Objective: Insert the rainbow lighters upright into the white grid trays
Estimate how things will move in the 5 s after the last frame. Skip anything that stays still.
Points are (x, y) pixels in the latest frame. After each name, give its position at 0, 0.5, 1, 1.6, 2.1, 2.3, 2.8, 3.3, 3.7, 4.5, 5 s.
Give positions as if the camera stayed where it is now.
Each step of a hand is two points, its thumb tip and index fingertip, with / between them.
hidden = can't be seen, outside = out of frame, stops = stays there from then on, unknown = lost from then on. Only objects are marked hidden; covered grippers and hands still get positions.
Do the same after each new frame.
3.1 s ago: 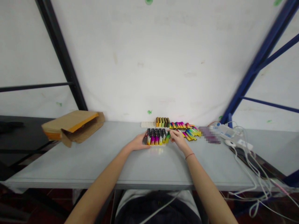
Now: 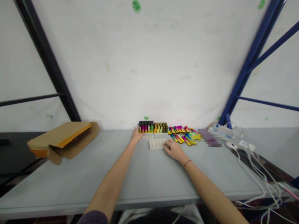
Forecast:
white grid tray: (158, 144) (160, 145) (159, 146) (160, 150) stops
green rainbow lighter: hidden hidden (188, 138) (183, 135) (179, 140) (177, 142) (179, 142) (181, 142) (183, 143) (152, 141) (152, 142)
left hand: (143, 133)/(138, 128) (158, 151)/(157, 141) (155, 155)/(155, 148) (155, 157)/(154, 140) (154, 158)/(153, 145) stops
right hand: (166, 147)/(163, 147) (190, 139)/(190, 138) (185, 140)/(186, 143) (180, 134)/(182, 137) unknown

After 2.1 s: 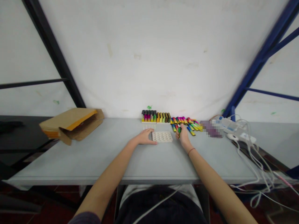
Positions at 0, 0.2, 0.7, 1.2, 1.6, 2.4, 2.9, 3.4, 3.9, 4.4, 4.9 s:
green rainbow lighter: (181, 129) (179, 131) (181, 131) (182, 131) (184, 132) (154, 129) stops

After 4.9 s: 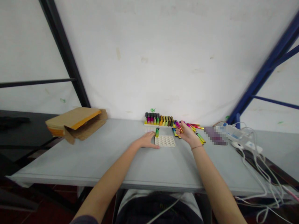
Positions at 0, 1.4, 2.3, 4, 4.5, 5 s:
magenta rainbow lighter: (178, 126) (184, 133) (182, 134) (158, 135) stops
right hand: (178, 120)/(178, 125) (187, 128)/(185, 136) (185, 126)/(182, 135) (162, 136)/(157, 131) (176, 135)/(172, 130) (178, 138)/(176, 137)

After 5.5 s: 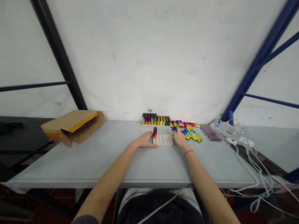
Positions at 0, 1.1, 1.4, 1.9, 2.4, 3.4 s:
blue rainbow lighter: (175, 131) (178, 132) (179, 132) (177, 133) (174, 130) (155, 135)

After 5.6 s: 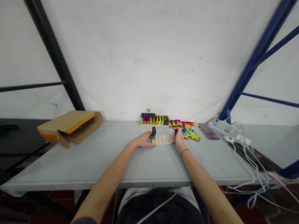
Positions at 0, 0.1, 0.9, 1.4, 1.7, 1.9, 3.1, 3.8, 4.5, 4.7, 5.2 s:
red rainbow lighter: (176, 133) (176, 133) (170, 129) (166, 127) (157, 136) (156, 137) stops

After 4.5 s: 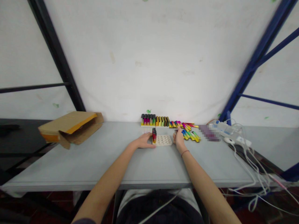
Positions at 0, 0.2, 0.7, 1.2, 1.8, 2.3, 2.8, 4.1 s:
silver rainbow lighter: (176, 133) (176, 133) (176, 133) (168, 135) (159, 137) (156, 139) stops

